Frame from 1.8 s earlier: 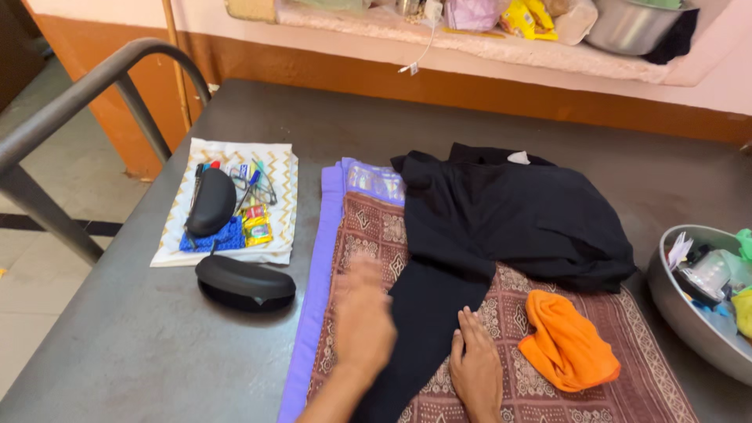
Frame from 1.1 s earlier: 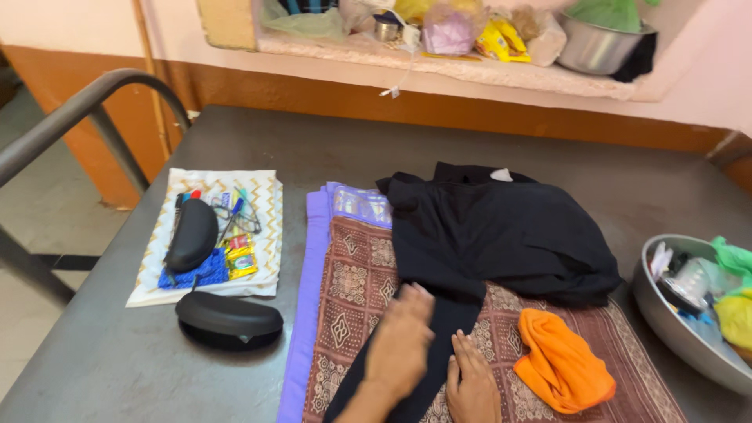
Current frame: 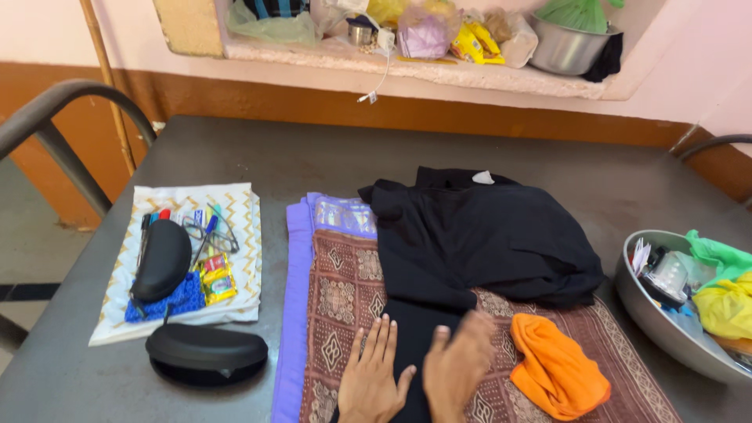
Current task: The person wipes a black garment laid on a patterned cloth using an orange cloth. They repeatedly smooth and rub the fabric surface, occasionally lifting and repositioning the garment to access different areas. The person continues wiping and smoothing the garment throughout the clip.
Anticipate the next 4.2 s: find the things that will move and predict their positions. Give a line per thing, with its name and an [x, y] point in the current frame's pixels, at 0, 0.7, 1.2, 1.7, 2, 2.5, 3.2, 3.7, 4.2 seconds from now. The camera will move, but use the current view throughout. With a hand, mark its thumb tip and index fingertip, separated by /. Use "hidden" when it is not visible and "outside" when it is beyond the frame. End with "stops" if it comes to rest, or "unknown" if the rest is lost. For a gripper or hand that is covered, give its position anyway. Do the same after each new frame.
orange cloth: [558, 368] [558, 368] [558, 368] [558, 368] [558, 368] [558, 368] [562, 334] [382, 420] [453, 394]
left hand: [411, 370]/[389, 325] [407, 367]/[384, 324] [415, 372]/[393, 328] [333, 378]/[291, 352] [414, 374]/[400, 338] [368, 419]/[340, 376] outside outside outside
right hand: [442, 326]/[478, 314] [465, 332]/[503, 326] [425, 358]/[437, 328] [426, 357]/[451, 329] [424, 360]/[448, 328] [429, 362]/[459, 336] [551, 360]/[586, 333] outside/[382, 371] [459, 417]/[446, 369]

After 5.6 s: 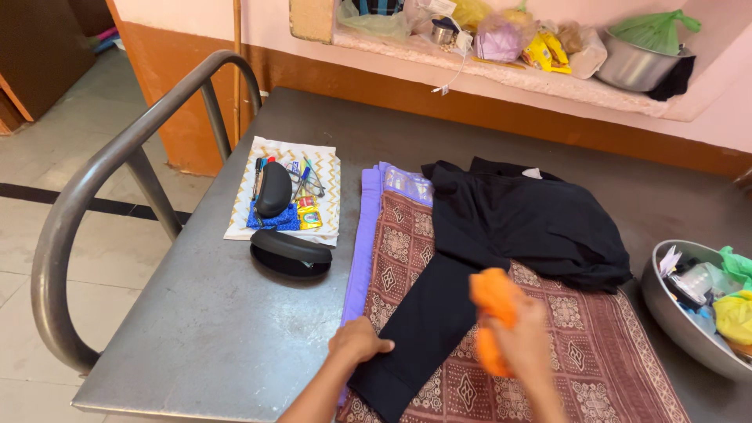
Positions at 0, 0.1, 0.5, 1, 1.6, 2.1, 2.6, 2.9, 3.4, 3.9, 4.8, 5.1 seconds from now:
orange cloth: [493, 315] [431, 321] [479, 351] [446, 335] [421, 335] [412, 336] [437, 336] [548, 310] [515, 299] [457, 284] [516, 292] [464, 273]
left hand: [390, 346]/[365, 338] [390, 349]/[368, 335] [377, 350]/[361, 341] [413, 331]/[405, 302] [437, 358]/[418, 296] [432, 351]/[425, 302] [437, 361]/[405, 293] [440, 373]/[397, 300] [443, 369]/[400, 296] [457, 321]/[434, 275] [469, 327]/[429, 275] [472, 329]/[433, 276]
right hand: [487, 317]/[508, 290] [428, 332]/[454, 303] [482, 353]/[491, 330] [450, 344]/[458, 317] [418, 339]/[418, 320] [418, 328]/[426, 309] [437, 340]/[432, 314] [541, 312]/[574, 305] [533, 296]/[552, 306] [458, 287]/[470, 274] [517, 299]/[531, 292] [477, 297]/[465, 273]

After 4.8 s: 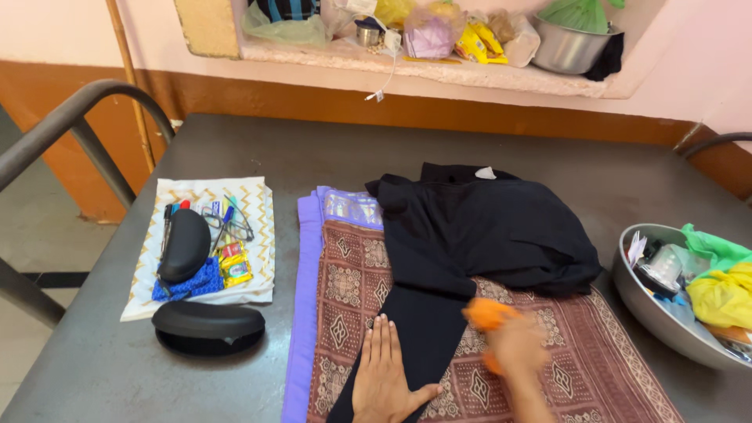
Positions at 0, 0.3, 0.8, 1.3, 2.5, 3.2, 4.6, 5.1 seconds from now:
orange cloth: [490, 324] [426, 316] [454, 310] [541, 349] [559, 352] stops
left hand: [441, 386]/[386, 323] [445, 386]/[391, 323] [444, 388]/[390, 323] [441, 388]/[391, 328] outside outside outside outside
right hand: [492, 330]/[507, 318] [446, 342]/[428, 313] [473, 337]/[462, 307] [544, 359]/[551, 325] outside outside outside [364, 411]/outside

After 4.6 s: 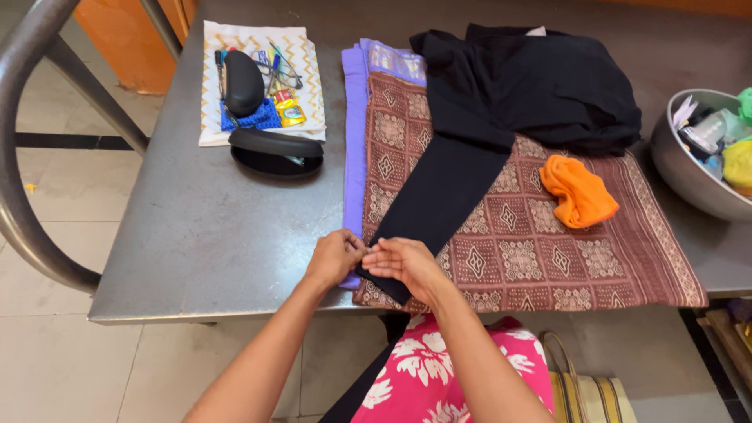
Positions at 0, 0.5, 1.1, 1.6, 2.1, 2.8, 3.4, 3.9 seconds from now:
orange cloth: [578, 192] [578, 192] [578, 192] [578, 192] [578, 192] [525, 160] [520, 184] [561, 177]
left hand: [364, 251]/[359, 251] [373, 257]/[355, 259] [371, 253]/[359, 260] [360, 258]/[382, 241] [359, 235]/[373, 236] [448, 227]/[408, 181] [457, 233]/[407, 177] [455, 239]/[406, 182]
right hand: [384, 238]/[374, 249] [415, 214]/[404, 232] [452, 232]/[439, 238] [419, 299]/[408, 256] [444, 266]/[453, 267] [526, 171]/[541, 150] [525, 191]/[536, 170] [543, 181]/[587, 170]

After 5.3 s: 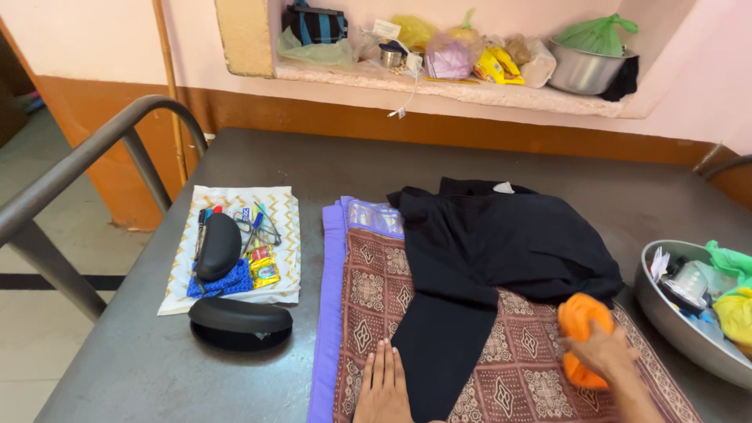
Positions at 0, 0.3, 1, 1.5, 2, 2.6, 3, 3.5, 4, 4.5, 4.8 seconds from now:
left hand: [438, 415]/[389, 351] [411, 366]/[393, 330] [429, 301]/[421, 316] [417, 338]/[409, 336] [411, 367]/[406, 338] [414, 393]/[404, 400] [413, 403]/[408, 417] [414, 419]/[414, 405] outside [411, 407]/[409, 378] outside
right hand: [573, 334]/[601, 320] [521, 324]/[534, 308] [481, 330]/[477, 331] [485, 348]/[479, 341] [455, 366]/[470, 359] [452, 399]/[449, 383] [475, 399]/[463, 382] outside outside outside/[472, 412] outside

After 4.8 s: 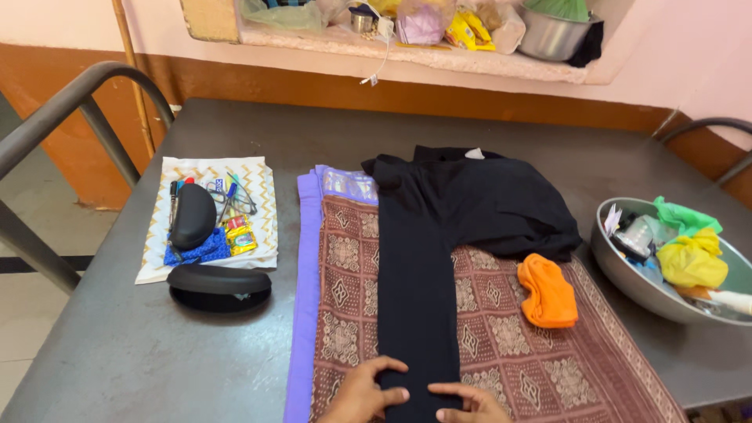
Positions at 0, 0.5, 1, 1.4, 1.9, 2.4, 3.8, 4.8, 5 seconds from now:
left hand: [403, 391]/[401, 362] [397, 327]/[397, 295] [414, 315]/[387, 281] [402, 293]/[377, 269] [404, 261]/[382, 236] [397, 255]/[370, 233] [401, 222]/[390, 205] [403, 209]/[380, 191] [401, 208]/[380, 190]
right hand: [441, 411]/[432, 385] [438, 299]/[433, 283] [417, 294]/[443, 281] [420, 297]/[436, 284] [421, 290]/[434, 277] [402, 237]/[415, 218] [402, 243]/[418, 225] [402, 246]/[443, 241] [402, 246]/[446, 243]

